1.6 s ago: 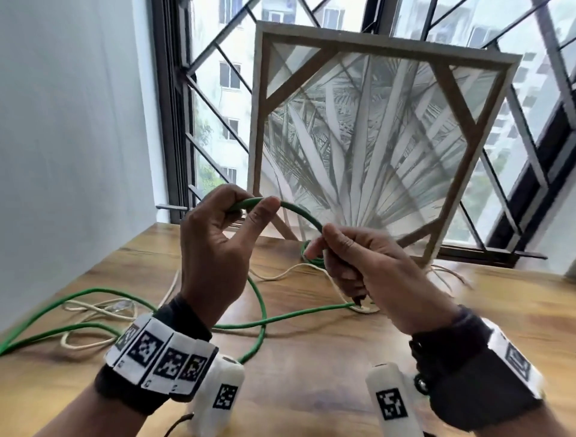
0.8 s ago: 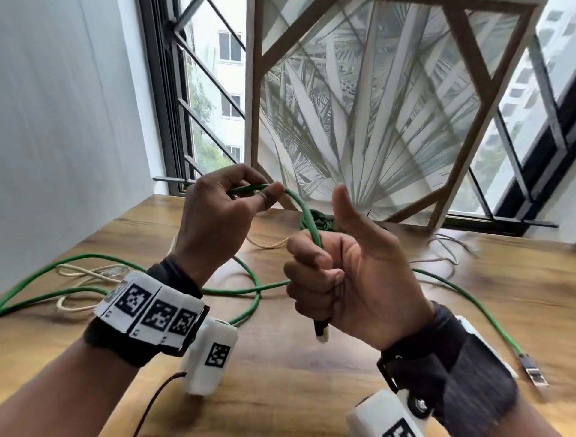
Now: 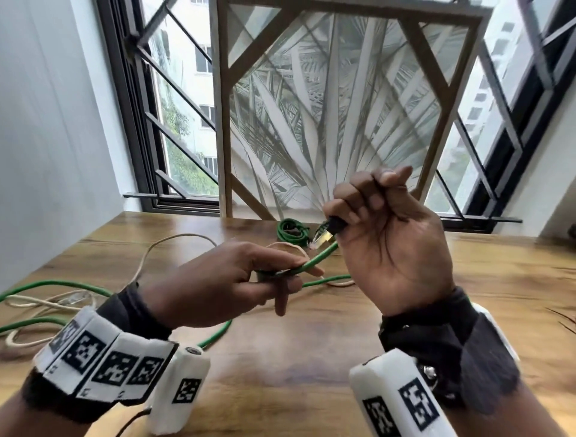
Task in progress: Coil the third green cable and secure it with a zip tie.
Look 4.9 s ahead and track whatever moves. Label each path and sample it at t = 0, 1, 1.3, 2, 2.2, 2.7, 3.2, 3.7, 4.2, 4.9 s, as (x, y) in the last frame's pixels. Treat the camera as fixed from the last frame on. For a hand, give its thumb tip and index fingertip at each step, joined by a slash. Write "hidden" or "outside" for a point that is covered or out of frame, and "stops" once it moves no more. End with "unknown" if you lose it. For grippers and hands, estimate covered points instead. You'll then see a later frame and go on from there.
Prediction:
green network cable: (304, 266) (301, 243) (293, 238) (247, 206) (245, 202) (247, 200) (302, 214) (304, 266) (318, 238) (308, 236)
left hand: (301, 284)/(323, 275) (293, 249)/(283, 253) (287, 243)/(281, 237) (270, 209)/(228, 197) (277, 211)/(218, 198) (268, 209)/(223, 203) (268, 225)/(273, 247) (300, 288)/(323, 276) (304, 268)/(295, 235) (289, 219)/(267, 213)
right hand: (378, 177)/(383, 182) (336, 192)/(326, 207) (336, 206)/(326, 219) (303, 213)/(286, 282) (304, 211)/(296, 291) (306, 202)/(316, 280) (322, 183)/(353, 236) (375, 187)/(384, 199) (399, 174)/(399, 177) (337, 188)/(329, 201)

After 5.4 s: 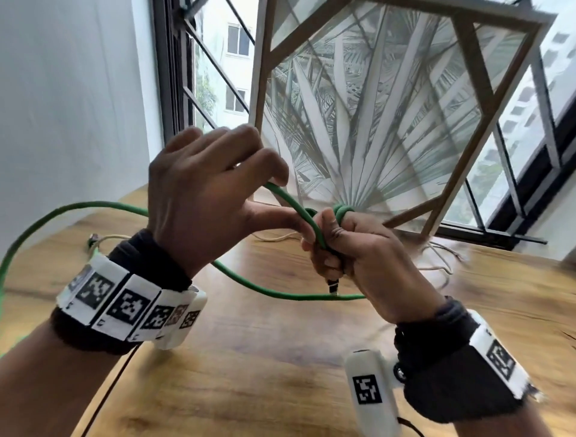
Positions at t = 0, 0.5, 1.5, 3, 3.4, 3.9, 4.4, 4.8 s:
green network cable: (301, 212) (297, 170) (300, 126) (299, 260) (305, 270) (344, 220) (349, 218) (342, 238)
left hand: (318, 225)/(272, 187) (271, 163)/(252, 152) (185, 132)/(174, 167) (316, 204)/(313, 190) (315, 188)/(311, 174) (307, 196)/(307, 202) (317, 240)/(336, 221) (323, 258)/(336, 242)
right hand: (323, 209)/(309, 252) (350, 186)/(368, 235) (427, 173)/(438, 208) (288, 230)/(294, 297) (310, 212)/(318, 306) (352, 186)/(387, 257) (401, 176)/(415, 210) (434, 170)/(434, 195)

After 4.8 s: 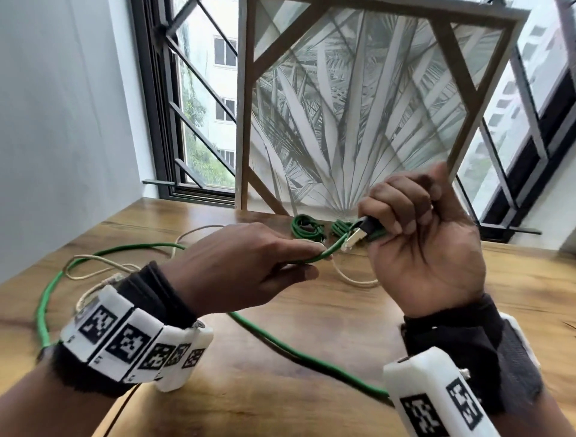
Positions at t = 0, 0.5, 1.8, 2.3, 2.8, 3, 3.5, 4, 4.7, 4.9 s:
green network cable: (335, 246) (353, 237) (305, 236) (305, 237) (323, 229) (339, 227) (351, 245) (353, 252) (333, 246) (339, 245)
left hand: (317, 267)/(330, 249) (302, 237)/(307, 230) (290, 194)/(282, 192) (286, 195)/(275, 205) (299, 226)/(289, 243) (307, 241)/(294, 254) (329, 291)/(323, 282) (317, 267)/(302, 269) (316, 218)/(302, 216) (303, 212)/(325, 215)
right hand: (421, 171)/(422, 197) (465, 168)/(444, 188) (313, 205)/(310, 268) (301, 211)/(321, 269) (349, 184)/(372, 220) (383, 178)/(398, 203) (398, 176)/(392, 193) (383, 175)/(375, 198) (315, 206)/(318, 258) (322, 225)/(341, 266)

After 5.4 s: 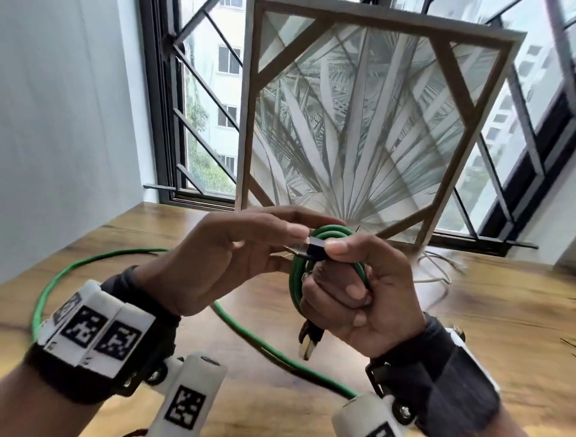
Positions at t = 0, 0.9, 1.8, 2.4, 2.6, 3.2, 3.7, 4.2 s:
green network cable: (322, 263) (321, 255) (316, 253) (311, 259) (303, 260) (298, 256) (295, 229) (296, 229)
left hand: (297, 239)/(333, 229) (310, 268)/(317, 220) (308, 254)/(311, 220) (288, 233)/(302, 242) (278, 228)/(299, 238) (286, 197)/(294, 241) (268, 179)/(267, 214) (306, 206)/(298, 207)
right hand: (326, 249)/(361, 291) (316, 226)/(310, 244) (304, 226)/(308, 242) (312, 220)/(308, 227) (311, 219)/(292, 232) (310, 216)/(304, 216) (263, 263)/(280, 221) (275, 261)/(299, 225)

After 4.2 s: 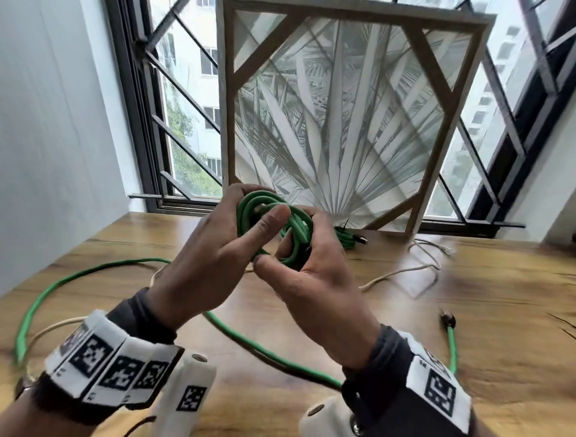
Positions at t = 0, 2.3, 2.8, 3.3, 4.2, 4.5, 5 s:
green network cable: (275, 228) (243, 220) (237, 222) (278, 241) (260, 237) (265, 243) (267, 251)
black zip tie: hidden outside outside (535, 256) (308, 259) (317, 274) (316, 284)
left hand: (281, 204)/(277, 206) (223, 248)/(221, 230) (224, 200)/(221, 181) (285, 212)/(286, 203) (260, 201)/(266, 200) (265, 214)/(273, 205) (267, 218)/(278, 212)
right hand: (256, 262)/(278, 224) outside outside (499, 234)/(497, 224) (293, 270)/(289, 264) (300, 285)/(286, 278) (301, 273)/(295, 280)

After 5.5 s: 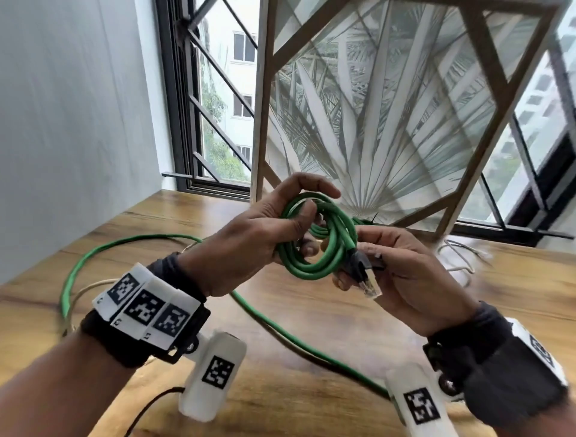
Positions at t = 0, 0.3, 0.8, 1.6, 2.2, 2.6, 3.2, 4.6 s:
green network cable: (317, 237) (312, 249) (310, 247) (310, 256) (315, 262) (319, 265) (309, 250) (306, 255)
black zip tie: (371, 265) (371, 273) (348, 248) (350, 210) (354, 231) (356, 231) (347, 213) (340, 220)
left hand: (317, 212)/(335, 201) (324, 224)/(340, 216) (327, 224)/(334, 221) (330, 231)/(336, 229) (336, 233)/(333, 233) (337, 248)/(337, 242) (331, 227)/(332, 223) (333, 230)/(332, 230)
right hand: (353, 249)/(326, 251) (337, 262)/(316, 263) (337, 246)/(323, 238) (351, 233)/(346, 216) (348, 231)/(347, 233) (352, 235)/(350, 235) (367, 222)/(357, 208) (354, 234)/(350, 224)

